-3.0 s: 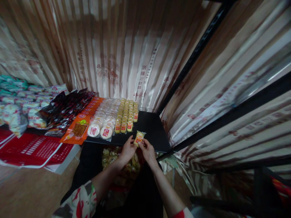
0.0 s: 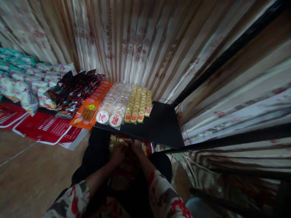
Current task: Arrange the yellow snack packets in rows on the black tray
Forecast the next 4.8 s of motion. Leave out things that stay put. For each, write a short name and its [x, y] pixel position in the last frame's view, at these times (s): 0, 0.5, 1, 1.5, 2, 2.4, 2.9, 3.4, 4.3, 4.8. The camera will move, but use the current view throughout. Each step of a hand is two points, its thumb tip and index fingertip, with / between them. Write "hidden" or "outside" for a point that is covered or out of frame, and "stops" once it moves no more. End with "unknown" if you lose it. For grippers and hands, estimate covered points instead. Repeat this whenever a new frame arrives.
yellow snack packet: hidden hidden [128, 146] [131, 145] [140, 145] [146, 140] [149, 134] [153, 118] [148, 114] [148, 114]
right hand: [132, 141]/[131, 142] [133, 142]/[130, 141] [133, 147]/[132, 147] [139, 144]/[136, 143] [143, 148]/[142, 140] [149, 142]/[150, 141] [152, 139]/[153, 130] [152, 120]/[153, 118] [150, 117]/[151, 113] [150, 118]/[151, 111]

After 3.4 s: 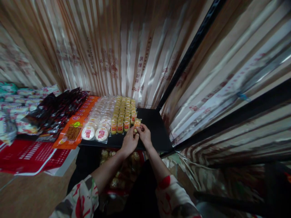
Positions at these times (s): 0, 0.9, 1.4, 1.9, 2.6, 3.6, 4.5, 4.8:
yellow snack packet: hidden hidden hidden hidden hidden [115, 156] [121, 155] [129, 152]
left hand: [137, 134]/[137, 127] [136, 132]/[137, 126] [136, 131]/[137, 126] [117, 164]/[122, 162] [107, 176]/[109, 174] [113, 162]/[113, 154] [119, 161]/[114, 159] [127, 159]/[123, 157]
right hand: [137, 127]/[138, 124] [135, 124]/[136, 120] [135, 126]/[135, 118] [125, 150]/[123, 147] [115, 173]/[112, 169] [116, 163]/[115, 164] [123, 160]/[125, 155] [128, 158]/[131, 153]

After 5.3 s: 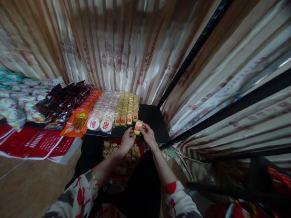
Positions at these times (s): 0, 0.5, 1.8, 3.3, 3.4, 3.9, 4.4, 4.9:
yellow snack packet: [138, 128] [136, 120] stops
left hand: [134, 135]/[133, 128] [134, 133]/[137, 124] [137, 128]/[138, 122] stops
right hand: [139, 128]/[140, 124] [138, 121]/[138, 117] [143, 117]/[141, 114] unknown

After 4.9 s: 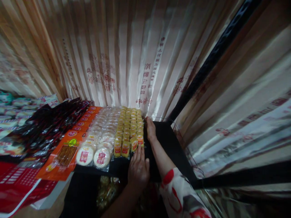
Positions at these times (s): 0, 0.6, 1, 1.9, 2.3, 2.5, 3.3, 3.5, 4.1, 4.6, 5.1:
left hand: [146, 160]/[143, 149] [144, 162]/[144, 151] [142, 163]/[143, 150] [147, 155]/[145, 143] [147, 155]/[144, 144] [147, 154]/[143, 143] [147, 155]/[143, 143] [147, 155]/[143, 143] [146, 156]/[143, 144] [142, 162]/[145, 151] [135, 148]/[128, 138]
right hand: [148, 119]/[145, 118] [141, 141]/[143, 141] [142, 142]/[143, 142] [145, 142]/[143, 143] [150, 128]/[142, 126] [147, 129]/[140, 126] unknown

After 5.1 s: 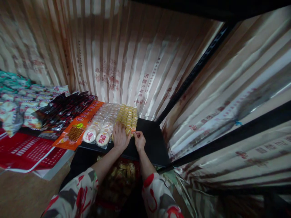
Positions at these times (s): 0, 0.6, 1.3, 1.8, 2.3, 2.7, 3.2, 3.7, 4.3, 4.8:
left hand: [130, 133]/[125, 126] [128, 131]/[130, 127] [129, 131]/[131, 128] [128, 146]/[132, 136] [129, 147]/[131, 136] [128, 167]/[131, 163] [103, 179]/[104, 175] [102, 178]/[105, 175] [103, 180]/[106, 176] [107, 177]/[111, 169]
right hand: [135, 132]/[136, 134] [135, 132]/[136, 134] [135, 132]/[135, 133] [135, 132]/[135, 134] [135, 132]/[135, 134] [139, 134]/[137, 135] [108, 181]/[106, 179] [112, 179]/[109, 175] [110, 174]/[110, 166] [117, 166]/[116, 170]

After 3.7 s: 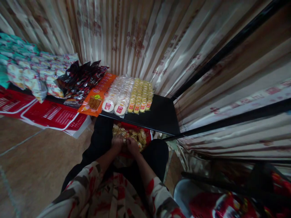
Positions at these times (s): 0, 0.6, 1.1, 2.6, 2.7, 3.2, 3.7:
yellow snack packet: hidden hidden [129, 136] [151, 109] [151, 108] stops
left hand: [121, 139]/[122, 138] [122, 141]/[124, 139] [127, 138]/[129, 134] [152, 117]/[153, 112] stops
right hand: [129, 141]/[125, 138] [127, 138]/[127, 132] [134, 132]/[133, 135] [151, 114]/[153, 112] [151, 113]/[153, 111] [152, 113]/[151, 110] [151, 113]/[149, 111]

